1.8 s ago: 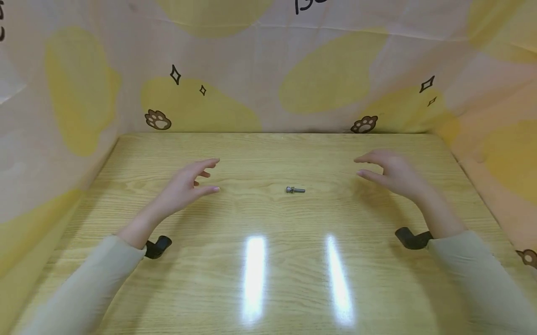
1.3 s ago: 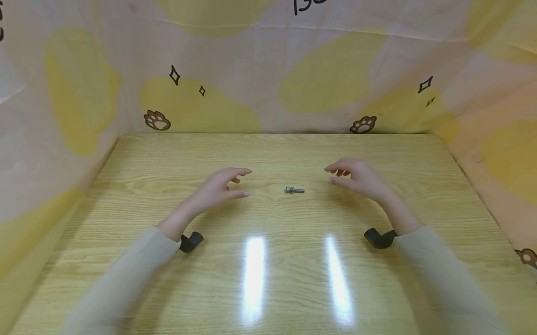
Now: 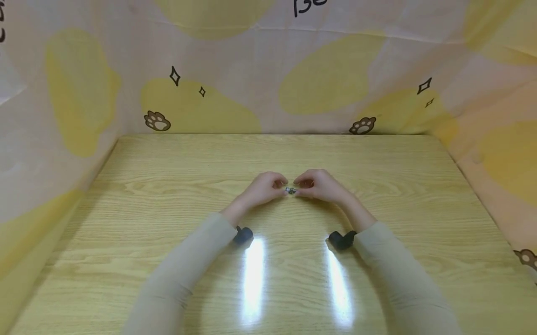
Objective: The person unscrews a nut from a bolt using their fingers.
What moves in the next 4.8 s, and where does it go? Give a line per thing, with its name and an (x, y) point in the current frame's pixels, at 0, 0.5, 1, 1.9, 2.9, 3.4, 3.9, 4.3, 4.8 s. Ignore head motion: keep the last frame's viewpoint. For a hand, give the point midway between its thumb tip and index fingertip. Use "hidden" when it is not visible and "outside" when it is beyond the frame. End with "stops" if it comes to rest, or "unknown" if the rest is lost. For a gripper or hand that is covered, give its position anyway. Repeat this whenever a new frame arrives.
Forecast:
silver metal bolt: (294, 191) (293, 190) (292, 190) (298, 183) (296, 181) (295, 182) (291, 182) (287, 183) (287, 183)
right hand: (292, 189) (288, 192) (287, 195) (291, 186) (289, 180) stops

